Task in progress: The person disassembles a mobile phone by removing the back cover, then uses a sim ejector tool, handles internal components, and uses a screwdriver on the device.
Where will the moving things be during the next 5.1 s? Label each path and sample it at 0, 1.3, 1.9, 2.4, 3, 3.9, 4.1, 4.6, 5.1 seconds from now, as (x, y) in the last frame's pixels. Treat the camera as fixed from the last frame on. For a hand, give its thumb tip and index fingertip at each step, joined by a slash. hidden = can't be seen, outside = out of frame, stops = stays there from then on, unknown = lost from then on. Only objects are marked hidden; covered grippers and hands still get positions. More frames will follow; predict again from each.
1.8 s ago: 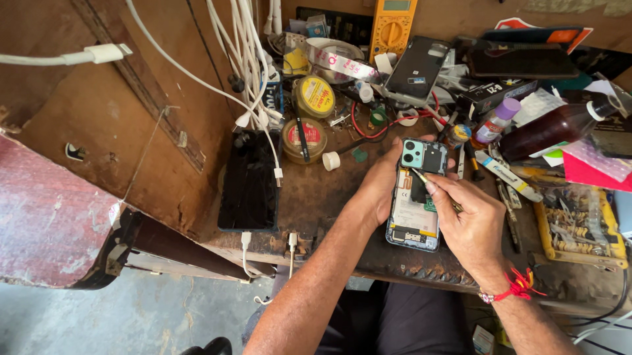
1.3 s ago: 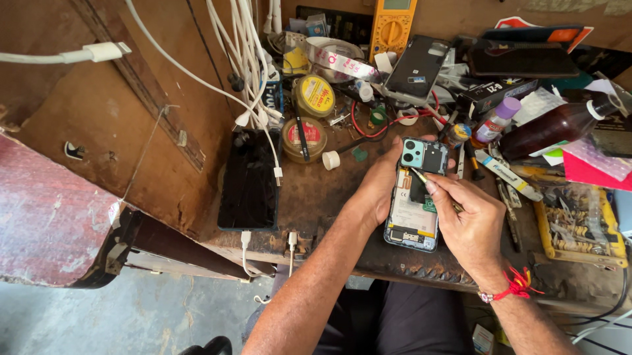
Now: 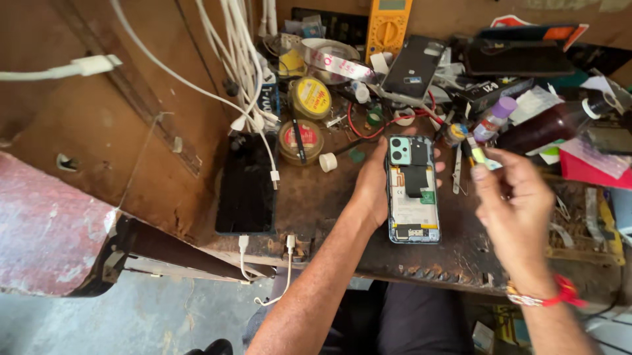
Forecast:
opened smartphone with exposed battery: (413, 189) (411, 192) (414, 180) (408, 164) (409, 165) (411, 169) stops
green precision screwdriver: (477, 154) hidden hidden (496, 216) stops
teal and black camera cover plate: (410, 151) (408, 152) (414, 143) (406, 132) (408, 133) (412, 134) (420, 127) (416, 127) (414, 110)
left hand: (381, 137)/(416, 129) (378, 139)/(416, 131) (391, 125)/(427, 125) (385, 112)/(422, 114) (388, 112)/(426, 115) (389, 114)/(421, 116) (386, 118)/(415, 120) (390, 119)/(415, 124) (391, 115)/(427, 123)
right hand: (480, 171)/(484, 156) (475, 201)/(497, 214) (485, 169)/(497, 173) (539, 134)/(522, 120) (519, 132)/(507, 120) (439, 137)/(444, 121) (416, 140)/(420, 106) (419, 135)/(421, 112) (426, 106)/(424, 99)

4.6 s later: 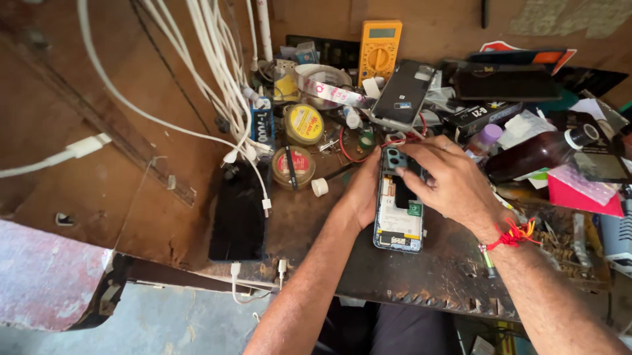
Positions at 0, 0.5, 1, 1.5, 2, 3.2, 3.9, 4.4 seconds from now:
opened smartphone with exposed battery: (400, 199) (400, 200) (399, 198) (400, 198) (398, 197) (407, 212) (378, 213) (380, 213)
teal and black camera cover plate: (400, 162) (397, 146) (398, 143) (433, 102) (414, 81) (405, 93) stops
left hand: (379, 148)/(404, 153) (379, 146)/(413, 154) (377, 146)/(413, 153) (377, 143)/(416, 146) (378, 140)/(417, 142) (375, 150)/(418, 158) (345, 177)/(391, 183) (352, 177)/(392, 181)
right hand: (401, 171)/(403, 150) (408, 144)/(405, 137) (410, 136)/(409, 133) (451, 96)/(450, 98) (422, 66)/(421, 65) (441, 254)/(423, 241) (437, 240)/(445, 232) (430, 229)/(437, 225)

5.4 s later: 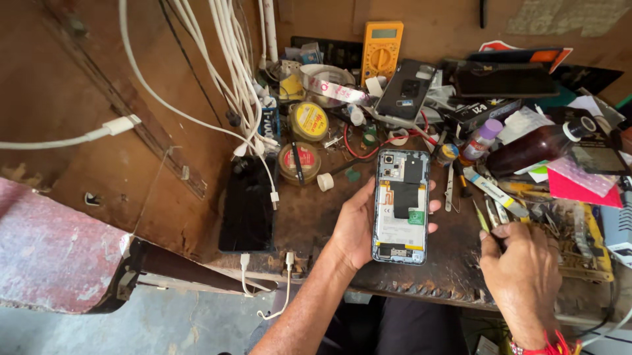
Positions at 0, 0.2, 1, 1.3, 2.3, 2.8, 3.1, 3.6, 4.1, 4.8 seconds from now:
green precision screwdriver: (483, 223) (483, 224) (510, 220) (491, 195) (478, 183) (476, 173) (462, 164) (446, 167) (434, 172) (427, 173)
left hand: (373, 174)/(418, 170) (371, 172)/(416, 168) (368, 172)/(412, 167) (365, 171)/(409, 165) (359, 169)/(402, 161) (359, 169)/(404, 164) (356, 170)/(406, 165) (359, 172)/(405, 171) (364, 174)/(411, 178) (363, 175)/(410, 178)
right hand: (485, 236)/(501, 234) (485, 234)/(498, 232) (494, 217)/(502, 210) (485, 192)/(491, 183) (476, 177)/(486, 167) (470, 168)/(517, 149) (457, 163)/(502, 140) (437, 169)/(478, 143) (420, 175)/(450, 144) (431, 172)/(449, 137)

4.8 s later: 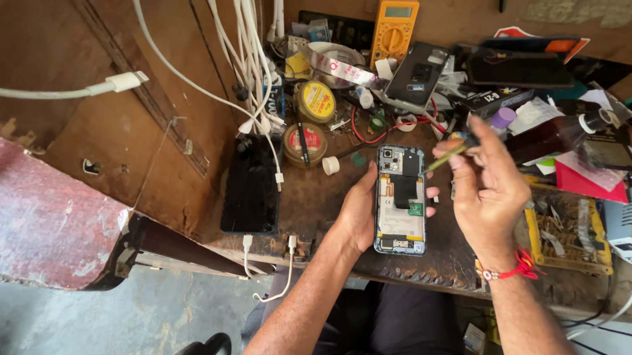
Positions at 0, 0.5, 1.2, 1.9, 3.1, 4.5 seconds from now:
green precision screwdriver: (446, 158) (442, 159) (444, 159) (483, 156) (429, 173) (455, 194)
left hand: (372, 159)/(421, 164) (373, 159)/(423, 163) (372, 159)/(423, 163) (371, 159)/(419, 162) (374, 160)/(415, 169) (363, 160)/(406, 159)
right hand: (449, 157)/(472, 120) (446, 153)/(465, 125) (449, 151)/(473, 113) (483, 153)/(516, 121) (425, 177)/(430, 166) (441, 194)/(449, 192)

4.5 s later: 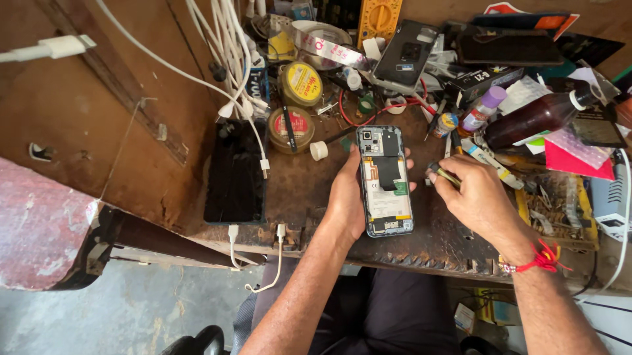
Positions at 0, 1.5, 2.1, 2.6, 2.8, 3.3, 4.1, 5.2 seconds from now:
opened smartphone with exposed battery: (385, 181) (394, 187) (394, 186) (395, 188) (396, 186) (400, 176) (402, 183) (401, 182)
green precision screwdriver: (446, 177) (450, 135) (430, 142) (423, 148) (425, 140) (433, 128) (426, 138) (433, 128)
left hand: (352, 145)/(396, 142) (366, 145)/(410, 148) (365, 145)/(410, 148) (368, 148)/(402, 150) (371, 146)/(401, 151) (377, 138)/(407, 145) (373, 136)/(420, 145) (374, 141)/(411, 146)
right hand: (432, 176)/(440, 174) (451, 131)/(482, 109) (429, 142)/(457, 116) (417, 146)/(444, 120) (407, 148)/(438, 116) (416, 141)/(444, 101) (424, 125)/(440, 93) (438, 131)/(467, 87)

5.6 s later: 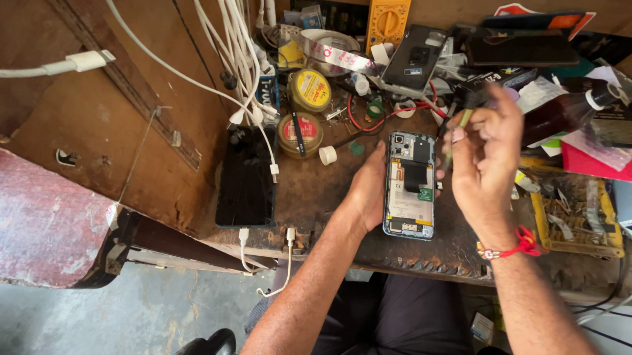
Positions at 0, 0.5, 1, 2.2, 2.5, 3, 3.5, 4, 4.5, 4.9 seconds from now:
green precision screwdriver: (460, 130) (434, 155) (423, 154) (475, 155) (460, 176) (460, 176) (460, 175) (480, 140) (439, 136) (432, 140)
left hand: (382, 139)/(430, 149) (385, 143)/(413, 150) (387, 142)/(415, 152) (386, 144)/(424, 151) (383, 144)/(422, 151) (382, 145)/(421, 150) (381, 145)/(419, 149) (386, 144)/(427, 152) (387, 148)/(413, 150) (387, 149)/(412, 152)
right hand: (456, 130)/(486, 90) (420, 159)/(425, 150) (416, 162)/(421, 151) (458, 160)/(469, 155) (447, 182)/(459, 175) (448, 182)/(456, 175) (451, 180)/(457, 174) (473, 147)/(467, 133) (433, 138)/(472, 109) (426, 140)/(459, 116)

